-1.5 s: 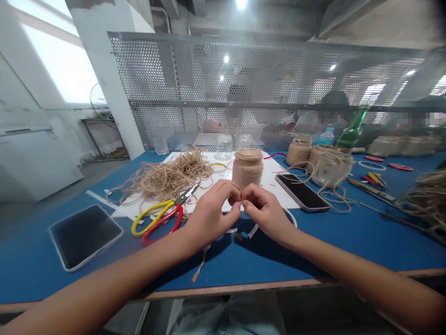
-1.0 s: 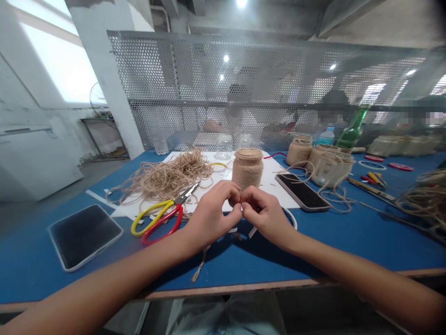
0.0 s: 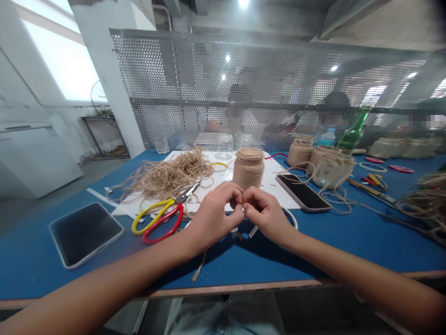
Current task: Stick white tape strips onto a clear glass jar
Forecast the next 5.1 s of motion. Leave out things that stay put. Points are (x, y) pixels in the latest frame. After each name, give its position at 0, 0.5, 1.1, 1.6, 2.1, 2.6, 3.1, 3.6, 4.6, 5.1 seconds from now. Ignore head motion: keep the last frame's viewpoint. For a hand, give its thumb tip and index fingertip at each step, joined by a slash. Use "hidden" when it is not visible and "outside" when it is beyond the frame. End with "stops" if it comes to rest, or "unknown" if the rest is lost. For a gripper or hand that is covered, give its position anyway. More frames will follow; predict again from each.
right hand: (244, 207)/(247, 210) (243, 207)/(246, 209) (246, 208)/(246, 206) (246, 209)/(249, 209) (245, 210)/(251, 211) (245, 210)/(250, 211) (244, 213)/(249, 214) (244, 209)/(249, 210) (248, 198)/(251, 198) (244, 200)/(248, 201)

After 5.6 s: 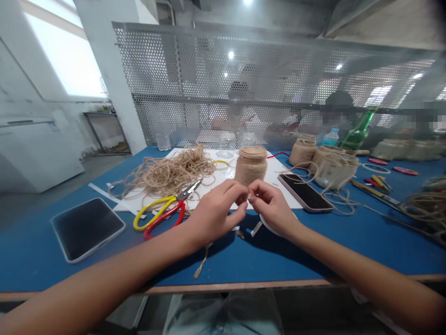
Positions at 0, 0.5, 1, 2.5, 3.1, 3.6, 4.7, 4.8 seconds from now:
small twine coil: hidden hidden hidden hidden (235, 194) (236, 189) (245, 188) (246, 188)
left hand: (244, 204)/(247, 203) (243, 204)/(246, 204) (242, 204)/(245, 203) (242, 201)/(245, 200) (238, 195)/(243, 193) (235, 185)/(234, 176) (247, 192)/(246, 174) (246, 193)/(247, 176)

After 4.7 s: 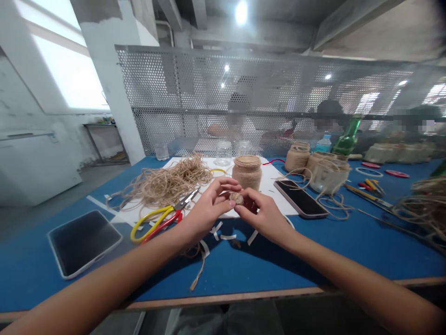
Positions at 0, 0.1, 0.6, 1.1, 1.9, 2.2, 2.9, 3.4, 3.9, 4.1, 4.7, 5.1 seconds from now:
small twine coil: (236, 198) (237, 198) (241, 194) (245, 182) (260, 154) (260, 155) (257, 154) (258, 152) (255, 153) (256, 152) (255, 154) (257, 151)
left hand: (237, 202)/(236, 184) (236, 203)/(237, 186) (239, 198)/(240, 188) (242, 187)/(243, 174) (257, 154)/(264, 150) (258, 155)/(263, 153) (255, 154)/(260, 153) (257, 150)/(263, 145) (259, 167)/(254, 138) (262, 163)/(256, 137) (261, 148)/(262, 141) (262, 155)/(265, 150)
right hand: (236, 207)/(241, 208) (237, 206)/(241, 209) (237, 203)/(247, 209) (246, 194)/(254, 204) (274, 172)/(271, 171) (265, 175)/(273, 165) (257, 181)/(264, 164) (256, 180)/(263, 164) (254, 182)/(263, 162) (254, 183)/(263, 163) (260, 175)/(272, 152) (264, 170)/(261, 157)

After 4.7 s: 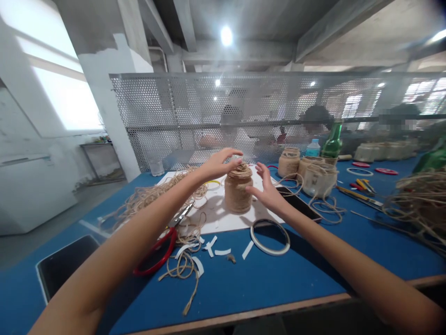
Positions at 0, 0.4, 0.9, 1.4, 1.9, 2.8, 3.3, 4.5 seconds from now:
left hand: (242, 163)/(245, 156) (245, 169)/(249, 164) (244, 166)/(247, 164) (241, 163)/(247, 161) (241, 169)/(245, 165) (242, 169)/(245, 168) (245, 169)/(244, 152) (249, 180)/(248, 167)
right hand: (246, 188)/(255, 165) (248, 184)/(245, 171) (250, 183)/(245, 172) (250, 182)/(245, 173) (251, 183)/(245, 172) (252, 183)/(248, 169) (256, 181)/(257, 163) (257, 184)/(256, 167)

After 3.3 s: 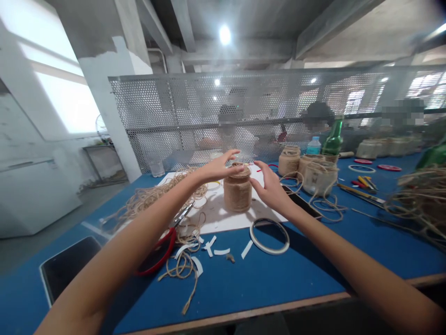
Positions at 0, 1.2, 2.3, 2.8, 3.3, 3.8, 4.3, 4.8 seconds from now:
left hand: (241, 169)/(241, 152) (245, 180)/(245, 166) (228, 159)/(236, 166) (229, 166)/(237, 164) (226, 164)/(232, 168) (227, 167)/(227, 159) (227, 169)/(227, 162) (216, 162)/(217, 159)
right hand: (253, 180)/(253, 162) (253, 183)/(252, 166) (252, 184)/(249, 167) (250, 185)/(247, 166) (248, 188)/(242, 169) (242, 179)/(245, 159) (240, 179)/(242, 164) (232, 201)/(252, 169)

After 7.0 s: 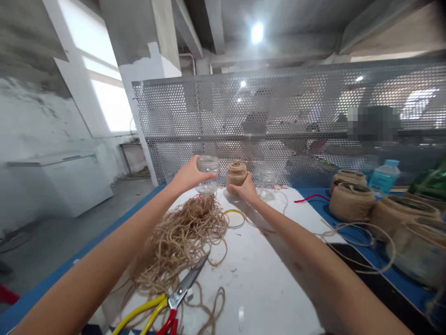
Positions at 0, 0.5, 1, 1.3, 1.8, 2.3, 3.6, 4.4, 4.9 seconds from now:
clear glass jar: (208, 174) (214, 188) (239, 221) (267, 275) (282, 310) (276, 319) stops
white tape roll: outside outside outside outside outside outside (275, 305) (287, 319) (282, 331)
left hand: (216, 175)/(205, 160) (219, 184)/(202, 161) (241, 220)/(236, 188) (270, 284)/(262, 222) outside/(273, 259) unknown
right hand: (231, 186)/(244, 173) (232, 187)/(243, 173) (245, 186)/(245, 181) (285, 263)/(273, 257) outside/(287, 312) unknown

